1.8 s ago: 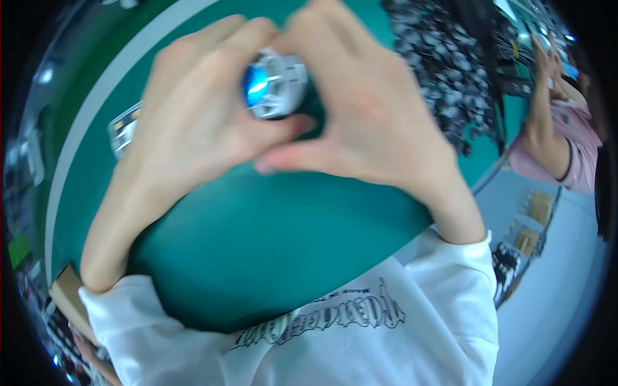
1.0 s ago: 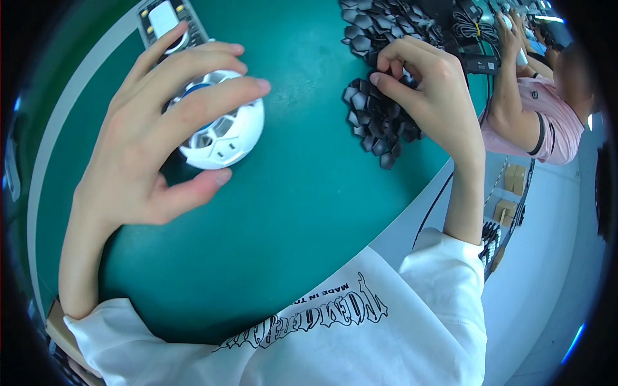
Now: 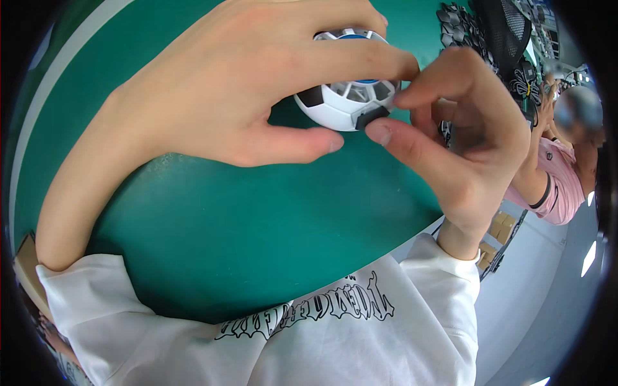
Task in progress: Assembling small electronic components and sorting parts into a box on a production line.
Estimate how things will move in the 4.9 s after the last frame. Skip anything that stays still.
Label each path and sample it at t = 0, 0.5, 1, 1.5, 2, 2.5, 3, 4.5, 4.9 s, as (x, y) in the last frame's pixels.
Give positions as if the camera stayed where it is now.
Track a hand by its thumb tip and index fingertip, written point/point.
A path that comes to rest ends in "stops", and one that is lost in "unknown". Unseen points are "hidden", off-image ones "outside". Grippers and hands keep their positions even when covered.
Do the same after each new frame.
white soccer-ball handheld fan with blue cap: (346, 85) (339, 83) (327, 69) (300, 80) (245, 79) (255, 79) (258, 86) (256, 4) (256, 1)
black pentagon piece: (372, 118) (331, 109) (331, 99) (296, 114) (235, 119) hidden hidden hidden hidden
left hand: (328, 141)/(385, 74) (333, 147)/(385, 73) (305, 160)/(351, 68) (291, 135)/(333, 63) (266, 162)/(293, 63) (174, 175)/(234, 72) (217, 154)/(251, 64) (244, 52)/outside (254, 43)/outside
right hand: (380, 132)/(408, 105) (363, 122)/(373, 28) (332, 113)/outside (311, 241)/outside (299, 106)/outside (443, 110)/(450, 99) (440, 113)/(447, 98) (277, 24)/outside (273, 20)/outside

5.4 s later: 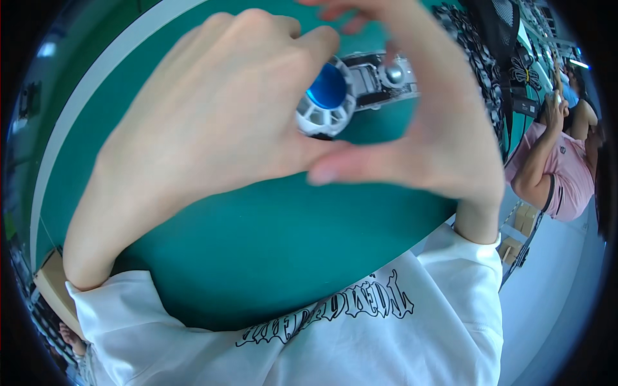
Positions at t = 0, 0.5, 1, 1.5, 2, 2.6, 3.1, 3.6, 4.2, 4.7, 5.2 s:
white soccer-ball handheld fan with blue cap: (343, 89) (306, 119) (249, 131) (324, 111) (333, 97) (341, 101) (383, 114) outside outside stops
black pentagon piece: (321, 136) (285, 167) hidden hidden hidden hidden hidden hidden hidden hidden hidden
black pentagon piece: hidden hidden hidden (459, 111) (328, 130) (327, 118) hidden hidden hidden hidden hidden
pile of black pentagon pieces: (473, 63) (473, 63) (473, 63) (473, 63) (473, 63) (473, 63) (473, 63) (473, 63) (473, 63) (510, 107) (489, 75)
left hand: (323, 126)/(335, 62) (269, 149)/(293, 91) (294, 187)/(310, 89) (293, 144)/(361, 59) (318, 167)/(353, 39) (346, 133)/(325, 37) (380, 126)/(363, 56) unknown
right hand: (341, 133)/(323, 76) (306, 148)/(298, 92) (387, 166)/(404, 106) (467, 127)/(472, 118) (344, 133)/(365, 127) (298, 145)/(343, 30) (368, 158)/(371, 20) outside (457, 66)/(462, 21) (448, 175)/(474, 113) (447, 118)/(466, 116)

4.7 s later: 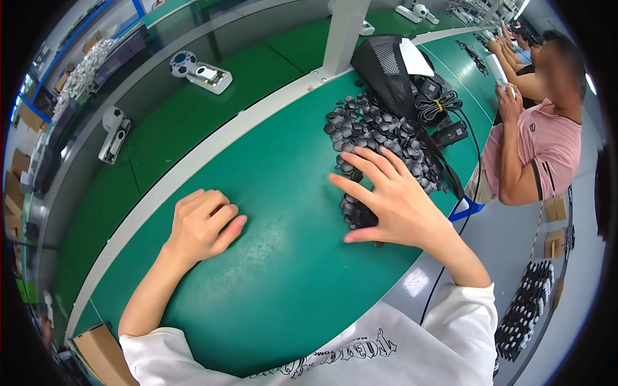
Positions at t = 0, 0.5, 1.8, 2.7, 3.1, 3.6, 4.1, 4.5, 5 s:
pile of black pentagon pieces: (379, 154) (371, 139) (348, 142) (353, 159) stops
handful of black pentagon pieces: hidden hidden hidden hidden hidden hidden hidden (397, 230) (424, 216)
left hand: (243, 214)/(233, 213) (234, 213)/(228, 209) (220, 209)/(212, 205) (273, 278)/(268, 268) (371, 295)/(353, 293) (356, 294)/(344, 297) (355, 295)/(346, 297) (359, 288)/(350, 294) (396, 266)/(389, 268)
right hand: (351, 229)/(343, 180) (347, 189)/(356, 181) (368, 168)/(356, 134) (501, 200)/(489, 183) (435, 224)/(431, 224) (365, 229)/(381, 224) (372, 231)/(374, 232) (401, 218)/(402, 218) (435, 202)/(431, 202)

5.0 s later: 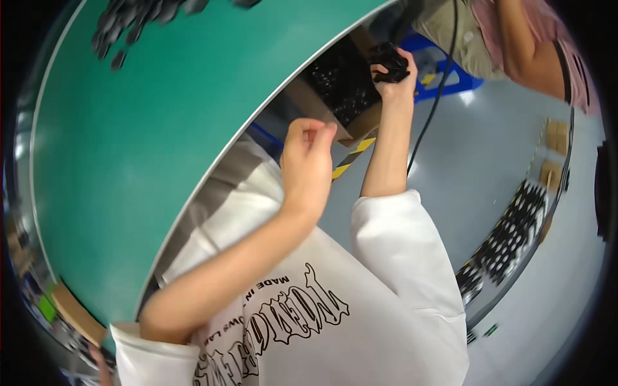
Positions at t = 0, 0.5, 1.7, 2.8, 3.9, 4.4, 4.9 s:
pile of black pentagon pieces: (140, 17) (140, 17) (140, 17) (140, 17) outside outside outside
left hand: (333, 125)/(327, 130) (360, 28)/(381, 39) unknown

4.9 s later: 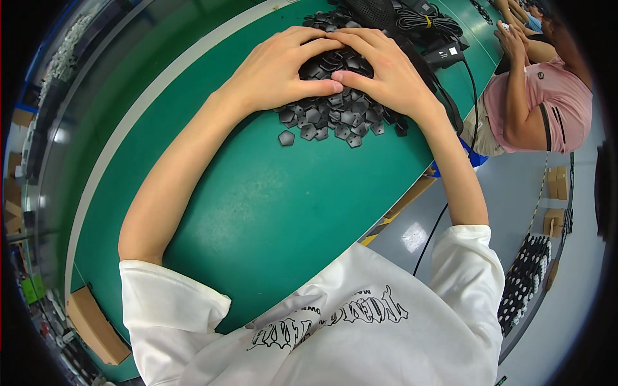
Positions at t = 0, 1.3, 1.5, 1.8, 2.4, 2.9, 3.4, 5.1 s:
pile of black pentagon pieces: (338, 87) (338, 81) (339, 82) (338, 85) (358, 102) (365, 74) (364, 70) (360, 67)
left hand: (335, 88)/(336, 45) (312, 38)/(314, 32) (318, 42)/(320, 33) (324, 51)/(318, 38) (366, 75)/(367, 48) (354, 57)/(344, 42) (353, 66)/(349, 48) (341, 52)/(336, 49)
right hand: (339, 77)/(338, 36) (369, 36)/(366, 23) (364, 42)/(359, 25) (369, 45)/(356, 30) (371, 59)/(363, 35) (358, 64)/(360, 45) (377, 52)/(380, 46) (356, 55)/(361, 52)

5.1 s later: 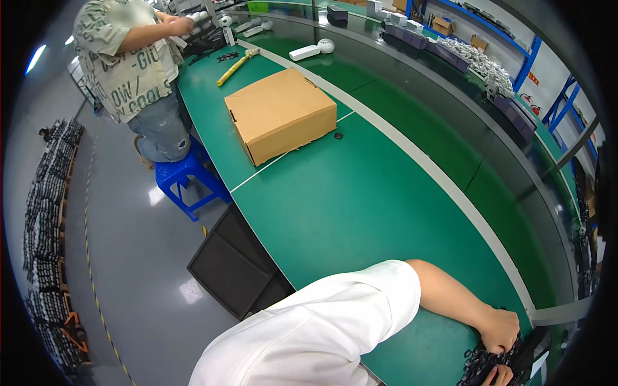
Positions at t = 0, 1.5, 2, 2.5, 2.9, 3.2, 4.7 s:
small brown cardboard box: (281, 114) (281, 114) (274, 85) (377, 21) (452, 385) outside (389, 374)
left hand: (498, 350)/(500, 346) (320, 89)/(324, 52) (252, 110)/(253, 85) (274, 52)/outside (361, 381)/(381, 377) outside (412, 364)/(415, 363)
right hand: (500, 363)/(501, 364) outside outside outside unknown

